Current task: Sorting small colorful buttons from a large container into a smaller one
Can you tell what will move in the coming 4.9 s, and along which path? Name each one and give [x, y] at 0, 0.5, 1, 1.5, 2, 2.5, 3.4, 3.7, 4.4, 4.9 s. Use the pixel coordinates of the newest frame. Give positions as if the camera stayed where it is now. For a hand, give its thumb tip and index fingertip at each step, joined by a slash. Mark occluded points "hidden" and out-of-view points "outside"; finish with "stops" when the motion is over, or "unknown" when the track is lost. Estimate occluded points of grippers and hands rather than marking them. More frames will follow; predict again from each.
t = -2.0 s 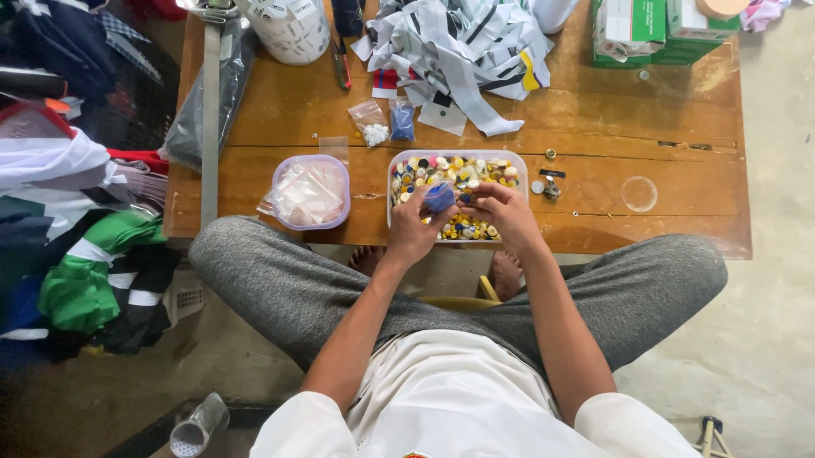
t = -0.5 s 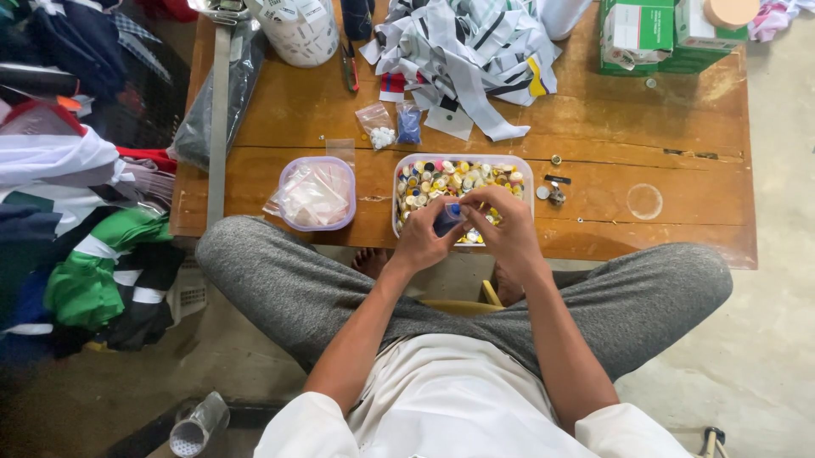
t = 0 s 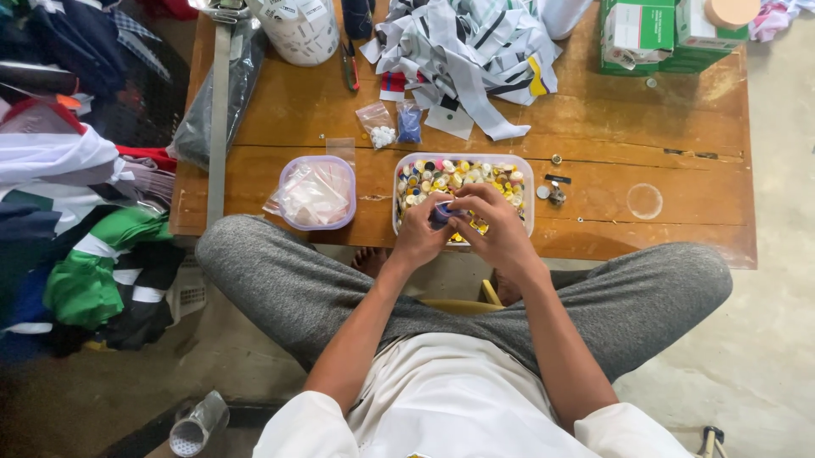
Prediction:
small zip bag of blue buttons: [441, 215] [449, 211] [452, 224] [453, 214] [447, 127] [427, 121] stops
left hand: [468, 214]/[461, 204] [463, 218]/[465, 200] [462, 219]/[463, 199] [454, 199]/[457, 188] [448, 198]/[448, 183] [444, 198]/[446, 186] [441, 195]/[445, 183] [430, 182]/[434, 171] [310, 173]/[283, 170] [307, 179]/[291, 183]
right hand: [451, 221]/[449, 206] [461, 210]/[459, 202] [464, 213]/[458, 205] [459, 207]/[461, 196] [455, 115]/[457, 108] [432, 103]/[432, 100] [483, 133]/[480, 121] [500, 201]/[494, 189] stops

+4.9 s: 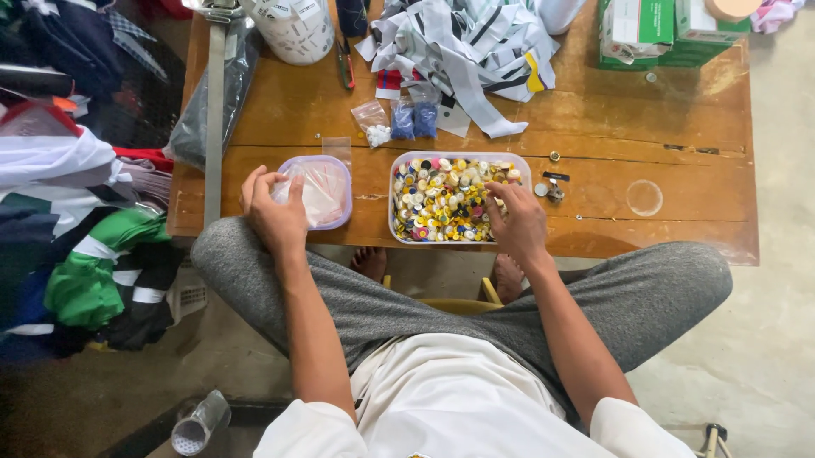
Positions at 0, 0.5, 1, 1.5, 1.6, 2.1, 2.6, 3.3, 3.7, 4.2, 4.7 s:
small clear zip bag: [288, 190] [377, 195] [445, 213] [452, 208] [453, 208] [450, 210] [449, 215] [448, 208] [446, 214] [455, 205] [451, 193]
left hand: [299, 179]/[283, 183] [369, 182]/[357, 179] [455, 204]/[446, 193] [453, 203]/[450, 197] [452, 202]/[449, 201] [455, 205]/[446, 211] [469, 226]/[456, 207] [462, 222]/[459, 190] [463, 224]/[465, 196] [457, 216]/[451, 187] [431, 191]/[425, 172]
right hand: [489, 201]/[485, 189] [490, 199]/[484, 188] [473, 203]/[467, 182] [468, 210]/[461, 195] [468, 211]/[461, 197] [461, 215]/[453, 199] [467, 214]/[462, 206] [471, 208]/[465, 203] [463, 219]/[453, 208] [483, 211]/[471, 190] [481, 210]/[472, 188]

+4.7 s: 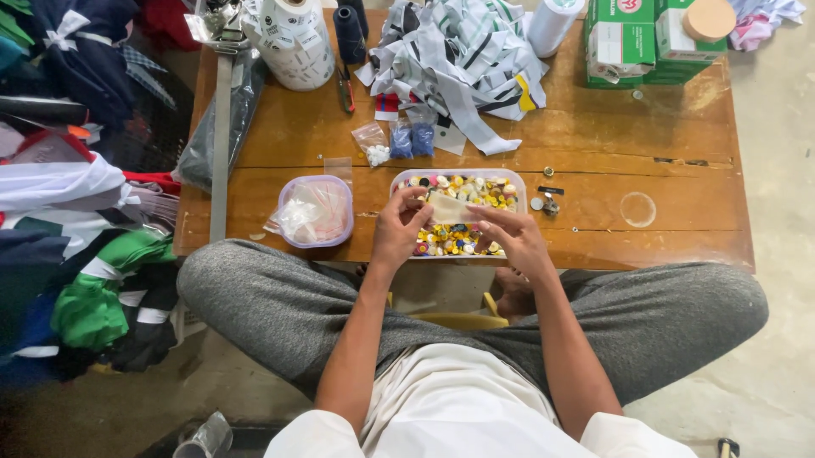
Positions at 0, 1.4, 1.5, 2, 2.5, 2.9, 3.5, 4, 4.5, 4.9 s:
small clear zip bag: [450, 210] [428, 208] [424, 207] [431, 209] [435, 211] [450, 211] [445, 211] [421, 204] stops
left hand: [430, 208]/[424, 190] [452, 214]/[429, 186] [448, 209]/[426, 184] [450, 214]/[438, 190] [453, 217]/[444, 194] [464, 226]/[455, 195] [463, 216]/[452, 192] [430, 199]/[419, 178] [438, 199]/[421, 178] [440, 201]/[424, 178]
right hand: [479, 225]/[469, 204] [467, 220]/[464, 203] [468, 220]/[462, 207] [471, 215]/[470, 202] [472, 213]/[469, 204] [470, 206]/[476, 194] [482, 198]/[476, 190] [462, 226]/[459, 205] [487, 203]/[475, 193] [467, 213]/[465, 201]

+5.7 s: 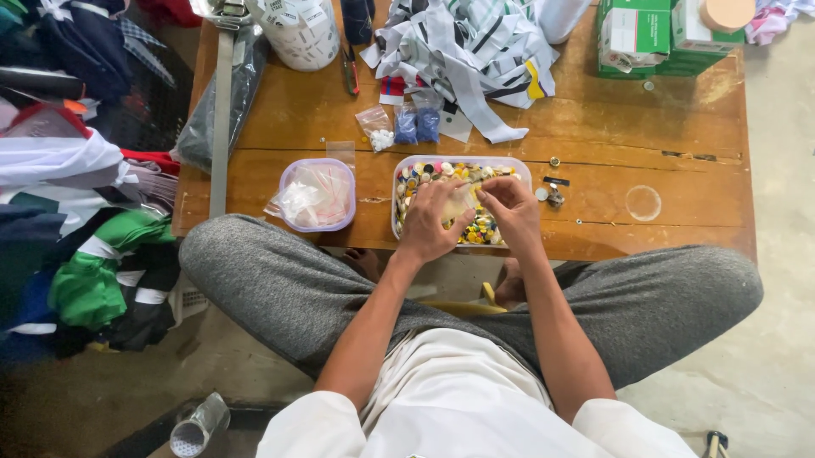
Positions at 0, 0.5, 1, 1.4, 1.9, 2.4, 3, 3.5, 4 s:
small clear zip bag: [458, 201] [460, 206] [431, 191] [442, 195] [442, 197] [447, 199] [460, 203] [431, 189] [434, 192]
left hand: [477, 216]/[466, 185] [479, 219]/[472, 190] [449, 191]/[433, 168] [464, 197]/[444, 175] [464, 199]/[445, 176] [466, 200]/[453, 178] [477, 213]/[467, 184] [447, 191]/[432, 164] [452, 193]/[435, 168]
right hand: [476, 193]/[484, 182] [480, 197]/[477, 189] [490, 193]/[489, 172] [474, 207]/[464, 194] [478, 201]/[474, 188] [480, 197]/[478, 186] [483, 193]/[479, 184] [438, 231]/[446, 205] [476, 199]/[472, 180]

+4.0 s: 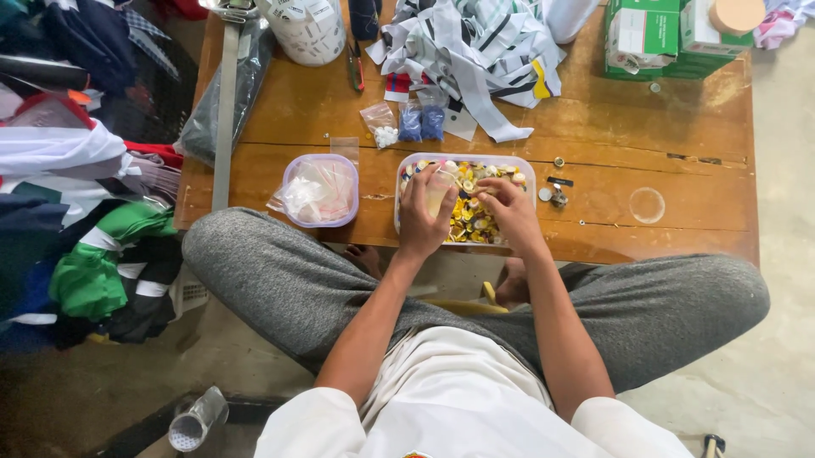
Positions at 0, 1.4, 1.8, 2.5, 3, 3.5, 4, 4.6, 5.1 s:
small clear zip bag: [438, 190] [442, 191] [444, 192] [461, 204] [436, 189] [458, 193] [463, 200] [444, 191] [444, 190]
left hand: [456, 190]/[440, 165] [461, 194]/[446, 168] [465, 194]/[448, 167] [481, 213]/[471, 186] [452, 189]/[441, 169] [474, 203]/[460, 176] [479, 210]/[471, 185] [464, 191]/[449, 168] [464, 191]/[446, 168]
right hand: [479, 197]/[475, 179] [478, 198]/[480, 187] [479, 196]/[485, 189] [480, 184]/[485, 182] [499, 179]/[506, 178] [485, 190]/[491, 181] [478, 193]/[479, 184] [465, 209]/[471, 179] [488, 190]/[481, 178]

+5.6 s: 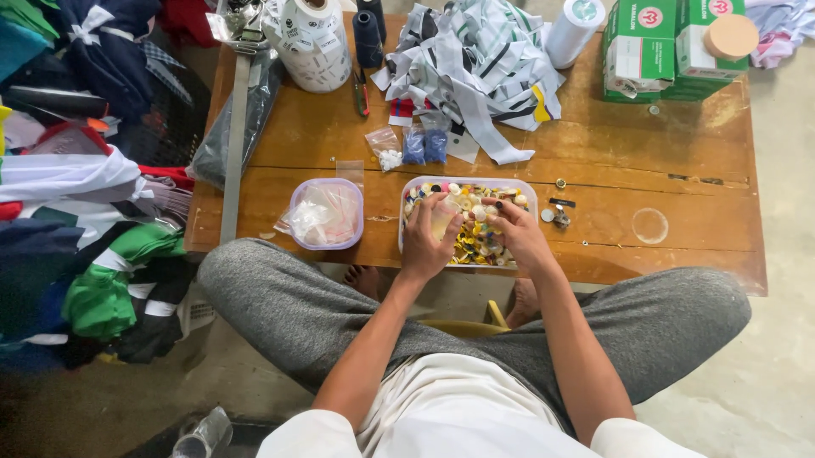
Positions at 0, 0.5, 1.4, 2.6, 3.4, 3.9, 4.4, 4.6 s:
small clear zip bag: [444, 216] [447, 216] [457, 217] [469, 229] [444, 213] stops
left hand: [463, 217]/[447, 193] [466, 217]/[450, 195] [471, 220]/[458, 198] [483, 239]/[477, 215] [461, 212]/[445, 192] stops
right hand: [485, 218]/[482, 197] [496, 214]/[488, 192] [487, 218]/[478, 204] [483, 221]/[484, 212] [479, 229]/[472, 212] [504, 229]/[485, 203] [497, 222]/[485, 198] [497, 221]/[486, 199]

